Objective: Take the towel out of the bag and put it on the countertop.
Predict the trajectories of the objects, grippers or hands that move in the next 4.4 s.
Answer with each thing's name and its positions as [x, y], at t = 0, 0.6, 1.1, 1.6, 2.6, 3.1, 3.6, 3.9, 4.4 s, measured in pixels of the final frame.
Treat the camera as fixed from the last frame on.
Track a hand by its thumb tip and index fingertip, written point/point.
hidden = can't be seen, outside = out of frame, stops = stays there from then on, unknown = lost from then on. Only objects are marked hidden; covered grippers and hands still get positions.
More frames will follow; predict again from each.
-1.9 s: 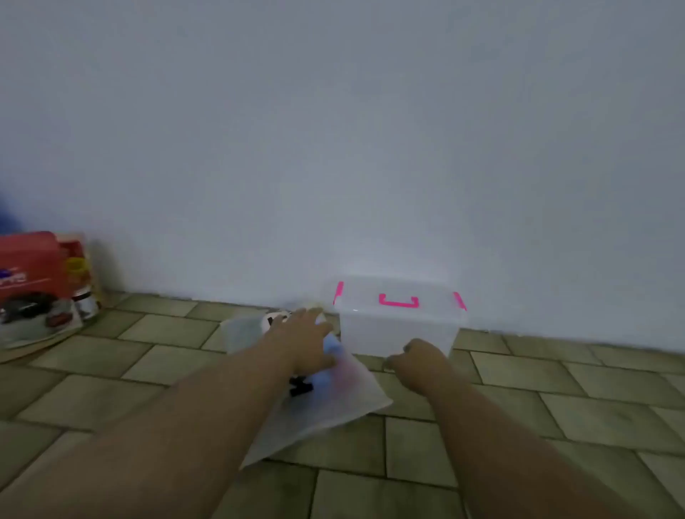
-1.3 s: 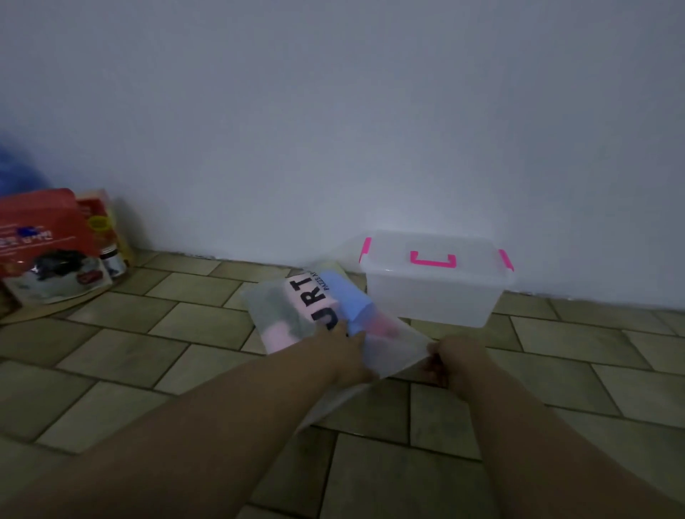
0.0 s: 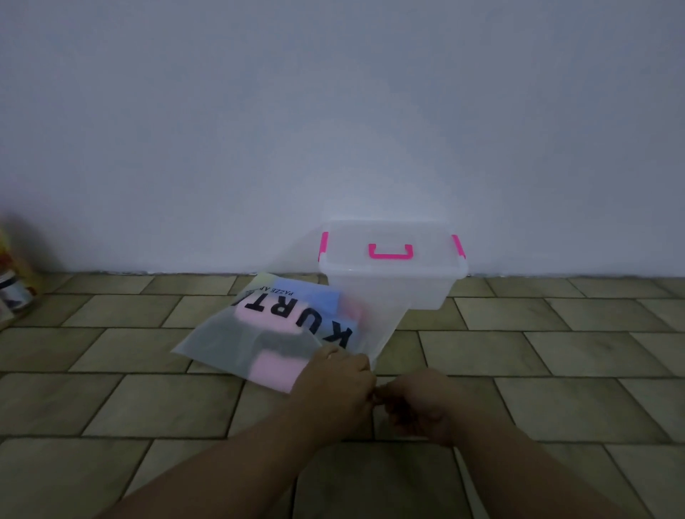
translucent plastic bag with black lettering: [291, 332] [292, 334] [293, 335] [283, 326] [323, 390] [319, 392] [319, 397] [314, 396] [307, 392]
rolled blue towel: hidden hidden hidden hidden [368, 354] [368, 356] [382, 358] [445, 352] [390, 353]
left hand: [384, 387]/[372, 386] [372, 424]/[364, 417] [398, 369]/[384, 336] [361, 323]/[373, 300] [327, 364]/[346, 314] [346, 382]/[351, 314] [346, 386]/[349, 314] [345, 384]/[348, 312] [334, 378]/[330, 310]
right hand: [374, 396]/[372, 405] [391, 336]/[394, 336] [409, 308]/[412, 317] [359, 369]/[363, 354] [364, 439]/[378, 408] [368, 361]/[373, 345] [391, 371]/[395, 356] [473, 350]/[486, 350] [380, 344]/[373, 338]

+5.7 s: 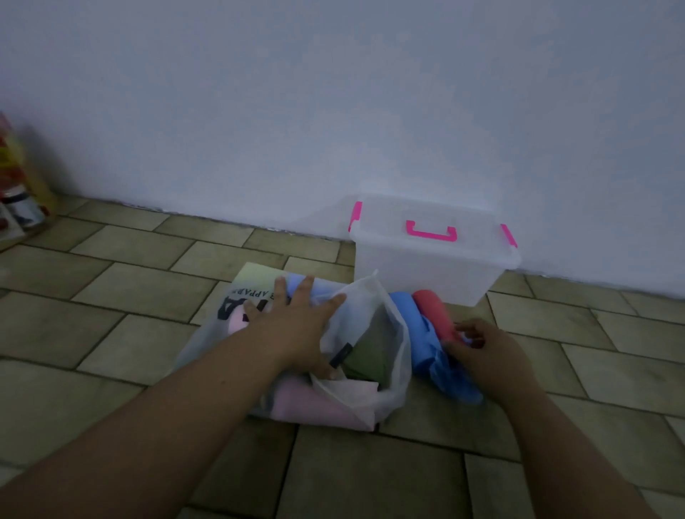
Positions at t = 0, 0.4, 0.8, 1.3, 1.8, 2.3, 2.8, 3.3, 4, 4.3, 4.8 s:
translucent plastic bag with black lettering: [310, 377] [297, 371] [302, 373] [307, 392] [251, 346] [280, 340] [295, 371] [291, 356] [318, 342] [322, 331] [321, 360]
rolled red towel: [437, 317] [437, 334] stops
rolled dark green towel: [366, 358] [352, 361] [464, 346] [459, 321] [505, 364] stops
rolled pink towel: [321, 402] [321, 402] [321, 402] [321, 402] [339, 417] [490, 342] [474, 343] stops
rolled pink towel: [242, 318] [242, 318] [242, 318] [242, 318] [242, 318] [242, 318] [242, 318] [242, 318] [324, 361] [330, 383] [323, 438]
rolled lime yellow towel: [259, 279] [259, 279] [259, 279] [259, 279] [259, 279] [259, 279] [259, 279] [259, 279] [313, 248] [318, 262] [328, 293]
left hand: [337, 370]/[345, 285] [326, 362]/[343, 283] [322, 368]/[340, 286] [321, 392]/[342, 298] [321, 409]/[336, 311] [318, 415]/[333, 312] [339, 305]/[311, 252] [264, 283]/[243, 275] [276, 223]/[294, 206] [266, 207]/[283, 196] [418, 279]/[395, 218]
right hand: [443, 339]/[455, 326] [346, 371]/[348, 339] [491, 344]/[492, 326] [439, 328]/[452, 316] [341, 421]/[341, 380] [507, 339]/[525, 320] [389, 364]/[406, 338] [378, 398]/[396, 351] [385, 407]/[401, 356] [383, 410]/[410, 365] [391, 417]/[412, 364]

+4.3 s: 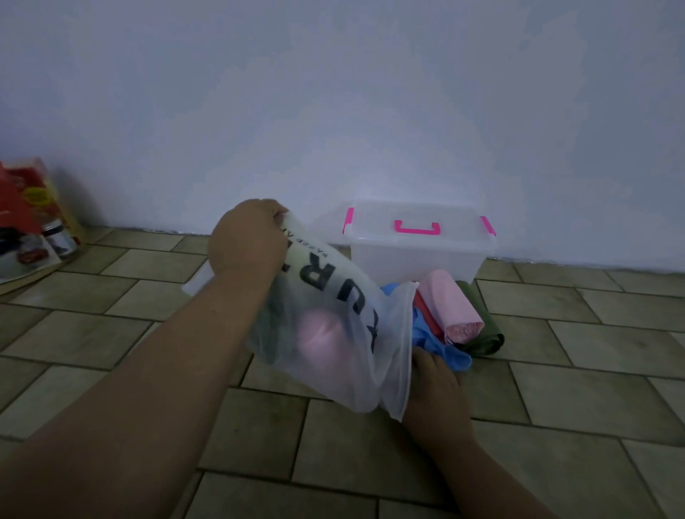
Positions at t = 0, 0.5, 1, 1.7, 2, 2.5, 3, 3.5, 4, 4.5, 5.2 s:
translucent plastic bag with black lettering: [321, 316] [325, 347] [298, 338] [257, 315] [257, 313] [256, 319] [258, 322] [268, 327] [274, 336] [272, 339] [271, 329]
rolled blue towel: [322, 288] [322, 288] [322, 288] [353, 334] [368, 325] [444, 287] [453, 287] stops
rolled dark green towel: hidden hidden hidden hidden hidden hidden hidden [360, 328] [385, 332] [399, 287] [407, 295]
rolled pink towel: [324, 345] [310, 354] [310, 354] [310, 354] [310, 354] [310, 354] [310, 354] [310, 354] [310, 354] [310, 354] [330, 384]
rolled lime yellow towel: [305, 255] [303, 277] [302, 298] stops
left hand: [266, 214]/[281, 204] [396, 262]/[375, 214] [310, 297]/[312, 259] [330, 289]/[346, 259] [325, 288]/[346, 264] [330, 287]/[347, 260] [332, 280]/[335, 279] [330, 300]/[331, 267] [339, 322]/[346, 300] [335, 324]/[343, 301] [340, 383]/[336, 310]
right hand: [383, 386]/[405, 346] [391, 393]/[407, 345] [365, 379]/[378, 333] [364, 353]/[355, 312] [380, 345]/[380, 313] [458, 300]/[465, 292] [386, 320]/[384, 302] [348, 343]/[345, 290] [398, 337]/[391, 317] [406, 315]/[404, 295] [344, 407]/[348, 353]

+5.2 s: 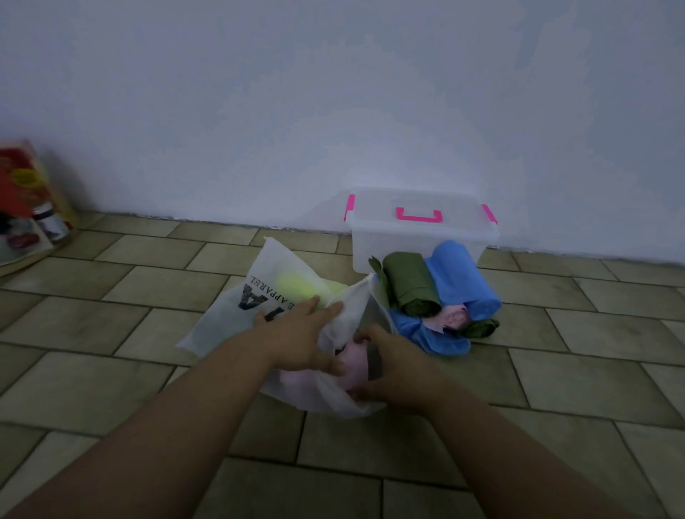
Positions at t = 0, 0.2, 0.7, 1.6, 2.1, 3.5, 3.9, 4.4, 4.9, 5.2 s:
translucent plastic bag with black lettering: [273, 316] [267, 317] [275, 321] [308, 333] [324, 299] [247, 322] [252, 323] [250, 328] [252, 319] [255, 318]
rolled pink towel: [345, 366] [350, 363] [423, 377] [501, 360] stops
rolled dark green towel: hidden hidden hidden hidden hidden [373, 355] [432, 272] [435, 278] stops
rolled lime yellow towel: [308, 288] [308, 288] [308, 288] [308, 288] [341, 266] [340, 309] [340, 309] [348, 310] [381, 318] [412, 355]
left hand: [343, 369]/[339, 297] [339, 384]/[336, 301] [343, 379]/[339, 301] [252, 279]/[251, 293] [281, 175]/[272, 189] [331, 309]/[322, 276] [333, 310]/[323, 278] [337, 320]/[334, 287] [316, 316]/[314, 287] [324, 315]/[313, 283]
right hand: [348, 392]/[351, 339] [352, 370]/[350, 339] [431, 386]/[429, 348] [378, 372]/[398, 326] [381, 380]/[395, 333] [397, 356]/[387, 331] [437, 294]/[448, 269] [368, 333]/[350, 306] [408, 346]/[414, 321] [451, 418]/[452, 385]

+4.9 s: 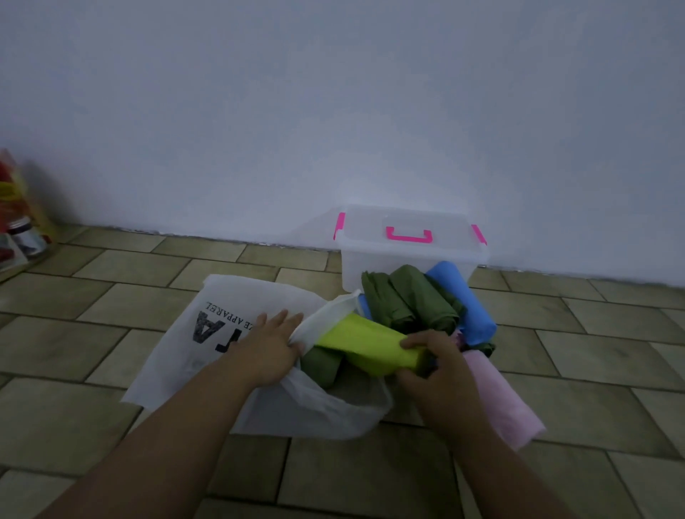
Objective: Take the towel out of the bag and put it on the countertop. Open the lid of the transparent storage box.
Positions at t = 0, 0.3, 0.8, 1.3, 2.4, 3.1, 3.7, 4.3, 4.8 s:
translucent plastic bag with black lettering: [236, 342] [239, 345] [233, 345] [223, 352] [214, 310] [256, 262] stops
rolled lime yellow towel: [369, 345] [400, 382] [399, 384] [426, 369] stops
rolled dark green towel: [321, 366] [321, 366] [321, 366] [315, 373] [363, 358] stops
left hand: [303, 339]/[301, 308] [311, 338]/[301, 304] [298, 362]/[288, 322] [284, 353]/[275, 326] [304, 325]/[255, 302] [331, 207]/[319, 214] [351, 217]/[328, 222] [341, 207]/[339, 230] [336, 191]/[328, 197]
right hand: [398, 373]/[403, 348] [442, 451]/[443, 415] [401, 386]/[422, 359] [324, 383]/[329, 363] [367, 403]/[374, 349] [366, 384]/[376, 336] [428, 246]/[426, 250] [477, 225]/[490, 229] [460, 199]/[463, 194]

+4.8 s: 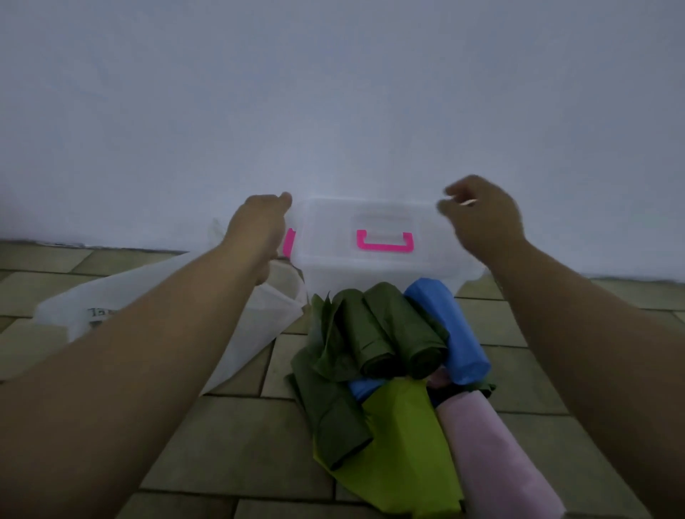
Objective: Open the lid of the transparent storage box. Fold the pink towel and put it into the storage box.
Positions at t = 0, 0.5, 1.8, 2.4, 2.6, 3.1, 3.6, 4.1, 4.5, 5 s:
clear box lid with pink handle: [383, 235] [369, 220] [523, 277] [524, 278] [543, 274] [566, 303] [522, 301] [530, 320] stops
rolled pink towel: [495, 460] [495, 460] [495, 460] [495, 460] [495, 460] [495, 460] [495, 460] [479, 466] [509, 493] outside
left hand: [285, 193]/[279, 199] [284, 210]/[286, 226] [332, 266]/[317, 222] [345, 291]/[346, 249] [342, 293]/[345, 249] [341, 296]/[344, 248] [342, 291]/[344, 238] outside/[305, 441] outside/[295, 436] [232, 492]/[235, 473]
right hand: [444, 198]/[449, 190] [378, 229]/[376, 216] [510, 322]/[513, 286] [534, 301]/[526, 288] [566, 295]/[554, 282] [529, 314]/[515, 279] [481, 333]/[471, 305] [469, 487]/[475, 430] outside/[492, 462] outside

